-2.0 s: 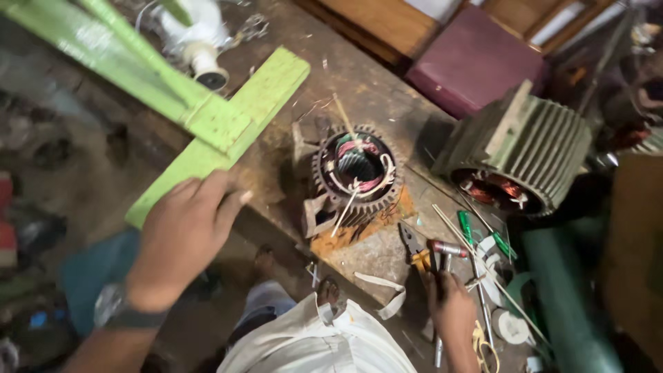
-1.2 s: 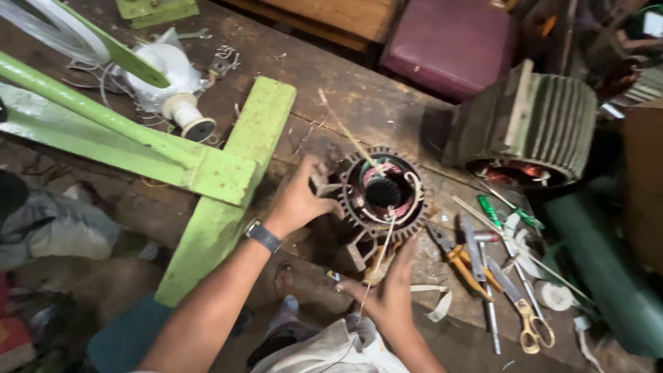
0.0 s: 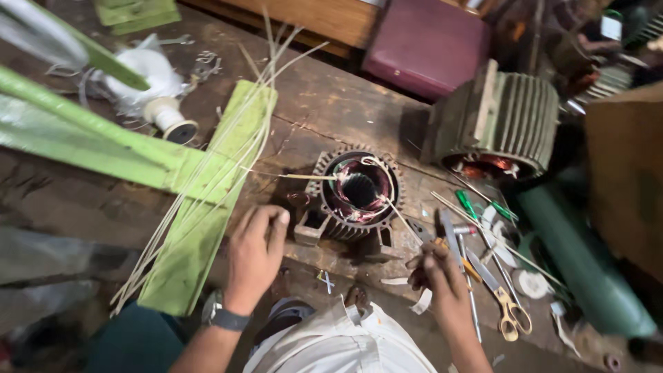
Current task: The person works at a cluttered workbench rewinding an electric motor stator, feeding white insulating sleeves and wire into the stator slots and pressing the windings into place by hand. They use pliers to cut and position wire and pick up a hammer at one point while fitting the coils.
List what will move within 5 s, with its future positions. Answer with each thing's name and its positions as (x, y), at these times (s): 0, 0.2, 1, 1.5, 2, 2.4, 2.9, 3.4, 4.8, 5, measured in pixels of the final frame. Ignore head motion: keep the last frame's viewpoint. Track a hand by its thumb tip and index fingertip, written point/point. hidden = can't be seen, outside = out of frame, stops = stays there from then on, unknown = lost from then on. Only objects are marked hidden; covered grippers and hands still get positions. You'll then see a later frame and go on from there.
left hand: (284, 218)/(280, 213) (287, 174)/(290, 160) (308, 224)/(296, 199) (352, 254)/(360, 240) (392, 237)/(401, 228) (398, 235)/(415, 229) (404, 241)/(410, 235) (400, 243)/(410, 237) (395, 243)/(412, 232) (395, 242)/(412, 233)
right hand: (428, 260)/(424, 243) (431, 259)/(423, 241) (426, 214)/(448, 178) (412, 250)/(408, 240) (366, 279)/(375, 263) (367, 286)/(374, 267) (407, 260)/(417, 249) (400, 262)/(414, 250) (411, 279)/(421, 280) (416, 260)/(412, 262)

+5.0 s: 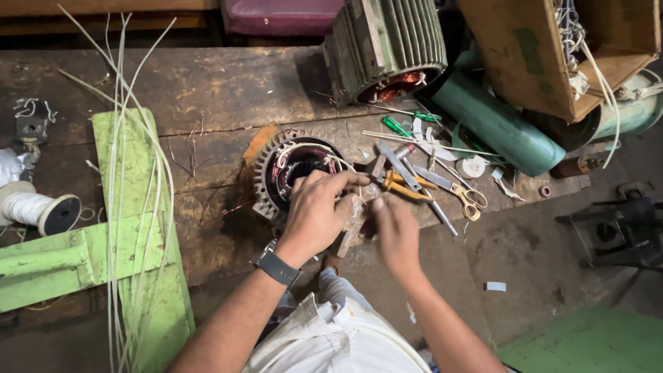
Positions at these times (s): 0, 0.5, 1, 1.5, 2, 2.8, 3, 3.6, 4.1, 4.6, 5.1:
yellow-handled pliers: (396, 182) (396, 182) (396, 182) (396, 182) (424, 168) (386, 209) (389, 207) (398, 218) (435, 225) (396, 253) (390, 246)
left hand: (353, 197)/(364, 180) (353, 198)/(364, 182) (355, 198)/(365, 182) (364, 210)/(362, 188) (380, 211)/(369, 207) (370, 223)/(363, 216) (370, 223)/(364, 216) (250, 238)/(247, 231) (264, 238)/(252, 250) (366, 192)/(348, 188) (362, 193)/(348, 190)
right hand: (378, 201)/(376, 203) (378, 202)/(374, 199) (382, 206)/(373, 219) (402, 205)/(410, 187) (422, 171)/(418, 162) (402, 219)/(374, 192) (404, 215)/(373, 195) (410, 225)/(397, 205) (427, 251)/(426, 229) (393, 276)/(406, 266) (384, 280)/(392, 261)

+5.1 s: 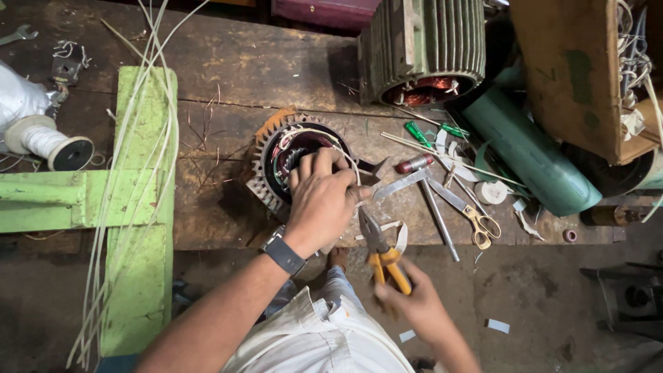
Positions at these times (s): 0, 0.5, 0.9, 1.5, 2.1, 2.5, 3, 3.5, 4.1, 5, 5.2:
yellow-handled pliers: (382, 255) (396, 245) (389, 252) (392, 272) (385, 269) (393, 250) (391, 273) (385, 257) (387, 256) (405, 211) (401, 189)
left hand: (366, 194)/(352, 188) (369, 196)/(356, 185) (367, 195)/(355, 184) (366, 196)/(353, 189) (368, 199)/(355, 190) (366, 196)/(352, 189) (362, 197)/(352, 189) (364, 197)/(352, 191) (364, 198)/(351, 192) (356, 230)/(293, 183) (347, 221)/(271, 189)
right hand: (374, 291)/(386, 273) (400, 277)/(416, 241) (387, 279)/(403, 247) (385, 290)/(400, 285) (376, 293)/(385, 251) (392, 277)/(414, 243) (386, 291)/(386, 257) (376, 269)/(389, 239) (378, 274)/(391, 243) (405, 232)/(412, 200) (391, 201)/(401, 167)

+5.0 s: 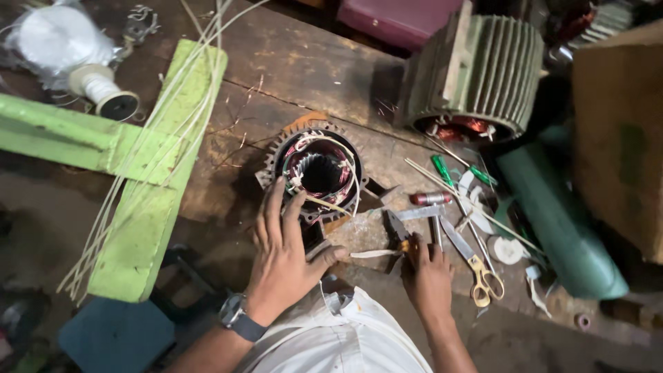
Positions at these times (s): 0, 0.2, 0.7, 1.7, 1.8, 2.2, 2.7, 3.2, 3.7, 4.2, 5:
yellow-handled pliers: (405, 243) (403, 221) (397, 243) stops
left hand: (345, 249)/(296, 186) (341, 237)/(274, 186) (322, 246)/(289, 184) (332, 214)/(329, 205) (335, 214)/(330, 208) (336, 212)/(324, 213) (320, 220)/(316, 206) (321, 221)/(318, 211) (321, 212)/(323, 204) (345, 213)/(344, 191) (301, 214)/(295, 197)
right hand: (404, 264)/(419, 235) (397, 229)/(415, 199) (382, 234)/(389, 200) (359, 205)/(350, 198) (365, 204)/(357, 198) (358, 200)/(360, 199) (348, 209)/(350, 199) (340, 214)/(344, 203) (362, 209)/(355, 196) (374, 201)/(371, 187) (379, 197)/(380, 185)

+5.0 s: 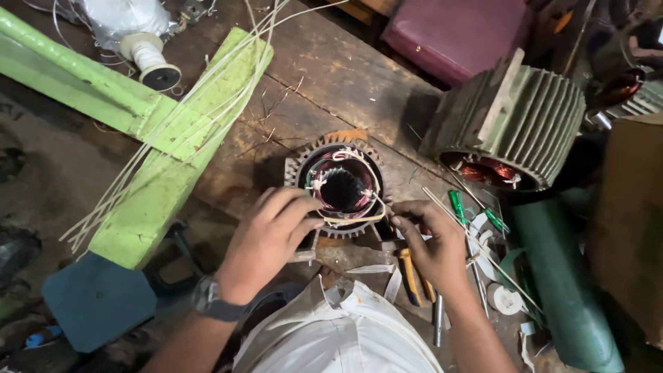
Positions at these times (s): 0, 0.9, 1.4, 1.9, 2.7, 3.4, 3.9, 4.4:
left hand: (317, 221)/(316, 204) (315, 196)/(307, 178) (320, 202)/(326, 183) (317, 206)/(327, 189) (327, 222)/(346, 214) (329, 221)/(342, 212) (328, 223)/(345, 213) (323, 225)/(349, 219)
right hand: (395, 221)/(398, 209) (348, 165)/(362, 160) (346, 166)/(365, 160) (389, 153)/(393, 147) (401, 197)/(399, 197) (383, 183)/(388, 183) (369, 188)/(382, 182) (371, 193)/(377, 181)

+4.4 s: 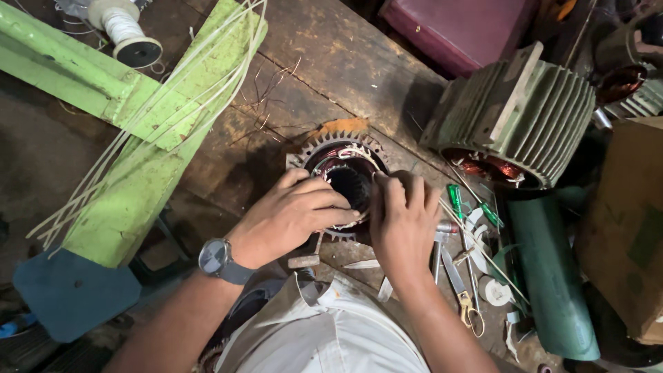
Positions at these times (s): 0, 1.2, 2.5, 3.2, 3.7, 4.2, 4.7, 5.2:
small finned motor stator with white sleeved leads: (342, 184) (326, 196) (347, 169) (347, 169) (347, 169) (347, 169) (353, 173) (357, 174)
left hand: (325, 224)/(352, 218) (280, 157)/(299, 139) (285, 171)/(279, 161) (200, 202)/(242, 215) outside (331, 232)/(347, 228) (333, 241)/(356, 239) (375, 210)/(369, 209)
right hand: (375, 190)/(382, 178) (397, 238)/(417, 213) (422, 158)/(422, 129) (292, 209)/(292, 184) (301, 216)/(306, 204) (393, 338)/(384, 334) outside (402, 246)/(406, 241)

